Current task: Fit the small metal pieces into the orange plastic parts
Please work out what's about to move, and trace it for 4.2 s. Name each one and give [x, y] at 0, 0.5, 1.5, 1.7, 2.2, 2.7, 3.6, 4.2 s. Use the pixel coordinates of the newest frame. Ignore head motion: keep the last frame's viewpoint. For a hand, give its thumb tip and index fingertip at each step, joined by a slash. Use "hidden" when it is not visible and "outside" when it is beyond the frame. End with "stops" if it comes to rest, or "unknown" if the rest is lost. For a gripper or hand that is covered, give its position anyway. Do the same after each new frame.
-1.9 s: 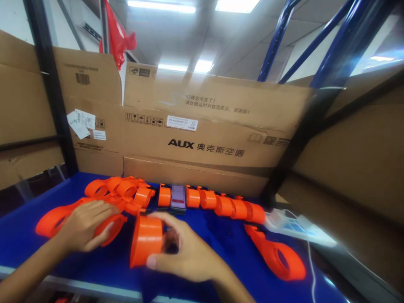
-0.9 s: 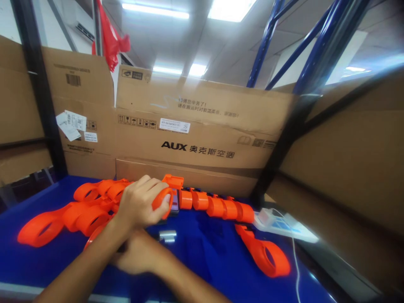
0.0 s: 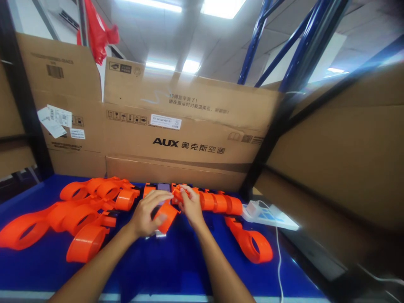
orange plastic tape dispenser: [167, 215] [165, 223] [150, 208] [151, 209] [155, 211] [158, 218] stops
small metal blade: hidden hidden hidden hidden [170, 210] [180, 189] stops
left hand: [167, 212]/[174, 197] [172, 201]/[175, 201] [152, 185]/[152, 194] [153, 186]/[153, 193] [155, 187]/[156, 193] [160, 189]/[162, 194] [160, 190]/[163, 198] [162, 191]/[164, 198]
right hand: [181, 187]/[178, 186] [179, 189]/[174, 189] [170, 224]/[168, 226] [171, 222]/[169, 222] [172, 204]/[170, 206] [185, 191]/[186, 186] [185, 193]/[182, 187] [184, 193]/[182, 189]

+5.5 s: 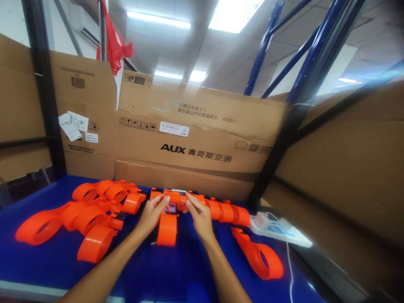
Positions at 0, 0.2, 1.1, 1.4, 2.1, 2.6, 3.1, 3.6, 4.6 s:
orange plastic tape dispenser: [168, 225] [168, 227] [158, 214] [161, 218] [169, 231] [171, 236] [168, 235] stops
small metal blade: [179, 191] [176, 192] [162, 184] [166, 186] hidden hidden hidden hidden hidden
left hand: [169, 197]/[170, 207] [170, 198]/[171, 207] [157, 188]/[158, 198] [161, 191]/[162, 198] [174, 202]/[174, 198] [176, 210]/[176, 201] [176, 207]/[174, 204] [177, 208]/[174, 203] [174, 205]/[173, 203]
right hand: [187, 201]/[186, 192] [185, 203]/[183, 194] [165, 227]/[158, 222] [162, 230]/[158, 223] [183, 206]/[182, 195] [179, 210]/[176, 196] [199, 216]/[198, 217] [189, 223]/[186, 221] [187, 205]/[182, 206]

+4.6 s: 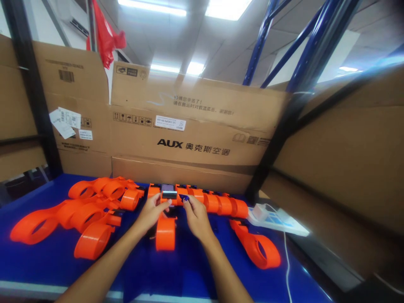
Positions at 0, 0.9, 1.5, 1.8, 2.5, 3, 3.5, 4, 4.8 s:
orange plastic tape dispenser: [166, 230] [166, 227] [167, 227] [166, 233] [164, 238] [161, 230] [162, 233] [162, 240] [164, 231]
small blue plastic piece: [185, 199] [175, 199] [173, 202] [175, 198] [173, 201] [168, 196] [169, 196] [174, 204] [167, 197]
small blue plastic piece: hidden hidden hidden hidden hidden hidden hidden [193, 204] [190, 195]
left hand: [172, 200]/[171, 198] [169, 197]/[169, 197] [170, 197]/[170, 198] [174, 202]/[173, 188] [176, 203]/[176, 195] [167, 193]/[168, 190] [169, 195]/[170, 191] [173, 203]/[178, 195] [165, 195]/[175, 190]
right hand: [185, 199]/[180, 200] [179, 205]/[175, 193] [180, 205]/[176, 192] [185, 196]/[181, 187] [178, 199]/[176, 196] [189, 227]/[181, 224] [192, 223]/[186, 223] [193, 197]/[192, 198] [189, 197]/[193, 183]

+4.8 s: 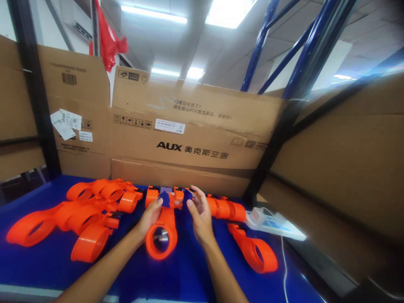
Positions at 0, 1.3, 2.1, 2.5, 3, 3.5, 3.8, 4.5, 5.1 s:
orange plastic tape dispenser: [162, 234] [176, 210] [168, 204] [167, 204] [181, 225] [173, 203] [181, 198] [171, 204] [122, 222]
orange plastic tape dispenser: [67, 215] [67, 215] [67, 215] [67, 215] [67, 215] [67, 215] [67, 215] [64, 212] [61, 209]
small black plastic piece: hidden hidden hidden hidden [170, 195] [154, 184] hidden hidden hidden
small blue plastic piece: [188, 198] [184, 203] [179, 207] [178, 207] [179, 205] [163, 191] hidden hidden hidden
left hand: [164, 198]/[173, 193] [169, 209]/[166, 186] [168, 204]/[162, 194] [168, 202]/[163, 191] [171, 207]/[171, 195] [157, 191]/[157, 192] [166, 198]/[165, 188] [79, 226]/[89, 205] [95, 223]/[99, 212]
right hand: [187, 199]/[191, 186] [179, 209]/[182, 194] [173, 215]/[179, 197] [173, 215]/[180, 195] [186, 201]/[187, 217] [176, 217]/[177, 196] [191, 199]/[187, 199] [190, 198]/[182, 202] [141, 232]/[140, 225]

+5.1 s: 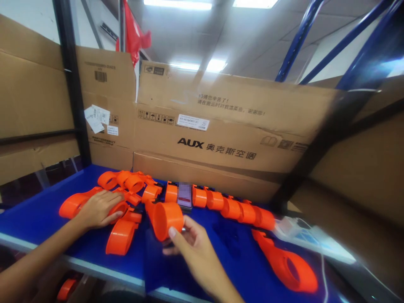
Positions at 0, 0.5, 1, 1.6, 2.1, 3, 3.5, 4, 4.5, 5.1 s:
orange plastic tape dispenser: [165, 219] [131, 250] [121, 231] [120, 228] stops
orange plastic tape dispenser: [117, 209] [109, 193] [133, 194] [142, 206] [164, 243] [157, 245] [159, 247] [184, 235] [188, 224] [179, 241]
orange plastic tape dispenser: [96, 195] [92, 191] [119, 184] [125, 194] [145, 229] [137, 234] [136, 235] stops
small metal blade: [188, 227] [188, 227] [188, 227] [188, 227] [188, 227] [188, 227] [188, 227] hidden hidden [207, 222]
left hand: [122, 211]/[125, 202] [112, 195]/[118, 182] [138, 199]/[142, 182] [148, 212]/[152, 195] [164, 253]/[167, 230] [161, 263]/[161, 230] [170, 263]/[167, 236] [184, 226]/[192, 224] [189, 195]/[187, 195] [182, 206]/[180, 201]
right hand: [169, 227]/[166, 220] [132, 273]/[132, 271] [117, 253]/[115, 245] [138, 250]/[134, 229] [167, 247]/[165, 220] [168, 233]/[174, 223] [165, 229]/[173, 220] [186, 205]/[188, 197] [194, 199]/[193, 191] [210, 221]/[207, 222]

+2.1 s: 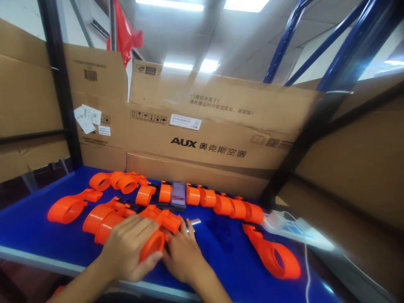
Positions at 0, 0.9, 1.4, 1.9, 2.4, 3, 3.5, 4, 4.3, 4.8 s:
orange plastic tape dispenser: [155, 240] [150, 243] [151, 244] [174, 231] [180, 221] [172, 238] [173, 240] stops
orange plastic tape dispenser: [138, 228] [131, 234] [129, 235] [126, 236] stops
small metal blade: [196, 221] [196, 221] [196, 221] hidden hidden [201, 219] [207, 205] [200, 201] [200, 203] [197, 205]
left hand: [157, 250]/[160, 228] [154, 261]/[154, 228] [163, 260]/[160, 234] [175, 223]/[183, 221] [182, 193]/[180, 194] [175, 204]/[173, 200] [176, 206]/[175, 202] [178, 207]/[177, 202] [177, 206]/[176, 203] [177, 206]/[177, 206]
right hand: [160, 245]/[158, 219] [162, 231]/[168, 221] [159, 228]/[167, 219] [178, 203]/[181, 195] [187, 196]/[186, 189] [203, 218]/[200, 219] [204, 205]/[203, 209] [197, 202]/[194, 197] [197, 203]/[194, 200] [196, 205]/[192, 202]

